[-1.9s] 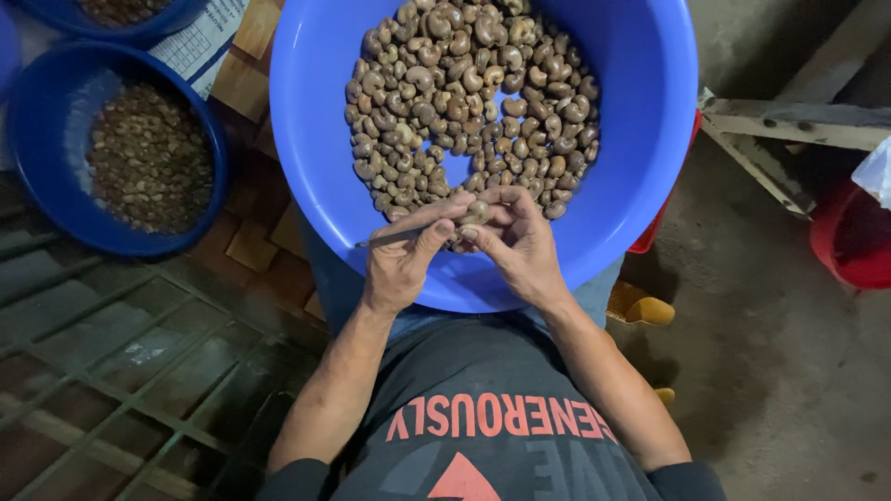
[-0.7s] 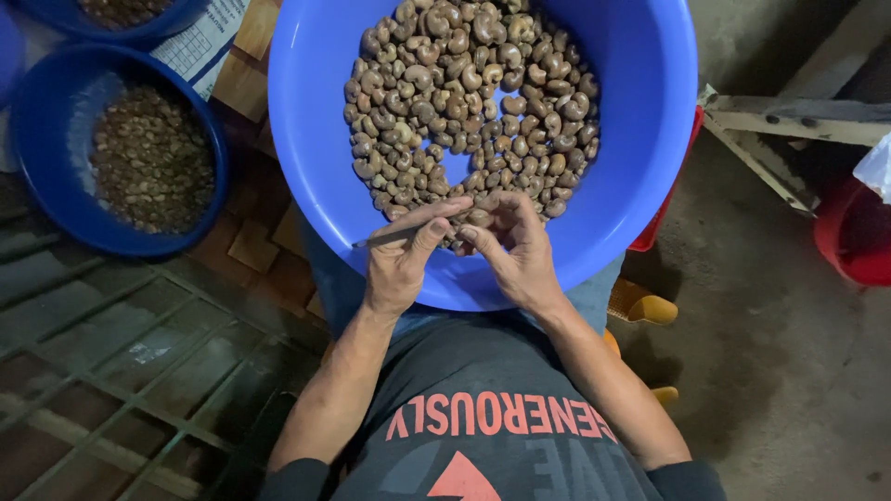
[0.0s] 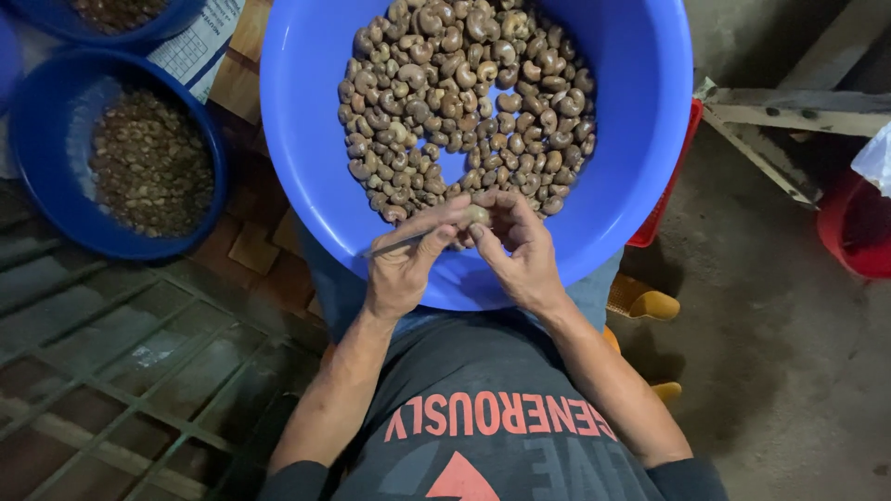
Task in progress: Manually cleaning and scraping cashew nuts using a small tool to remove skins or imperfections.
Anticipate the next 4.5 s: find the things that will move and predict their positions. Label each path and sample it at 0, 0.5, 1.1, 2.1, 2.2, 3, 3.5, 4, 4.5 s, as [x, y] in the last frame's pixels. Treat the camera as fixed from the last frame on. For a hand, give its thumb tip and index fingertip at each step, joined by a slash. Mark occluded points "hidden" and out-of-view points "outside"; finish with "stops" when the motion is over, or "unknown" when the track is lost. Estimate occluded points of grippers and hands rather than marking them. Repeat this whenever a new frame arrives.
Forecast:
small metal scraping knife: [412, 241] [392, 221] [387, 214] [384, 237] [386, 240] [405, 244] [403, 244] [403, 236] [410, 241]
brown cashew nut: [475, 217] [719, 163] hidden hidden hidden hidden hidden hidden hidden
brown cashew nut: hidden hidden hidden [459, 212] [458, 217] [469, 229] [473, 229] [476, 225] [487, 220]
left hand: [449, 227]/[463, 210] [420, 210]/[435, 196] [409, 201]/[426, 185] [413, 219]/[437, 202] [418, 226]/[442, 211] [441, 236]/[461, 222] [440, 234]/[461, 220] [437, 230]/[455, 213] [445, 227]/[461, 208]
right hand: [474, 227]/[477, 199] [713, 160]/[709, 165] [709, 142]/[712, 134] [459, 223]/[462, 192] [452, 230]/[461, 194] [460, 237]/[471, 212] [461, 237]/[480, 216] [470, 233]/[484, 218] [491, 220]/[494, 217]

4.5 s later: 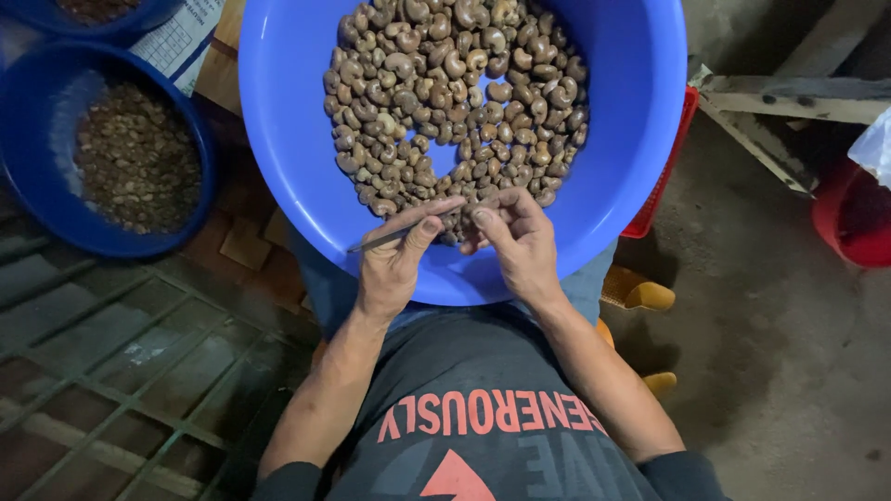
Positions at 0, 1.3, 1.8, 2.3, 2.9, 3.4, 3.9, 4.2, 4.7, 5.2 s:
small metal scraping knife: [397, 234] [373, 211] [362, 213] [378, 234] [381, 247] [390, 242] [389, 240] [386, 237] [386, 238] [395, 244]
brown cashew nut: hidden hidden [446, 169] [446, 198] [455, 217] [457, 217] [459, 221] [457, 218] [455, 213] [451, 202]
left hand: [432, 219]/[449, 200] [393, 200]/[415, 180] [382, 203]/[401, 177] [412, 219]/[430, 195] [427, 234]/[445, 216] [431, 230]/[450, 211] [434, 227]/[451, 209] [431, 225]/[451, 207] [426, 223]/[444, 204] [433, 226]/[447, 204]
right hand: [479, 211]/[483, 208] [454, 171]/[449, 161] [446, 181]/[445, 163] [454, 210]/[442, 182] [448, 237]/[453, 193] [449, 229]/[457, 195] [450, 231]/[470, 202] [449, 228]/[469, 200] [445, 226]/[463, 195] [458, 214]/[436, 206]

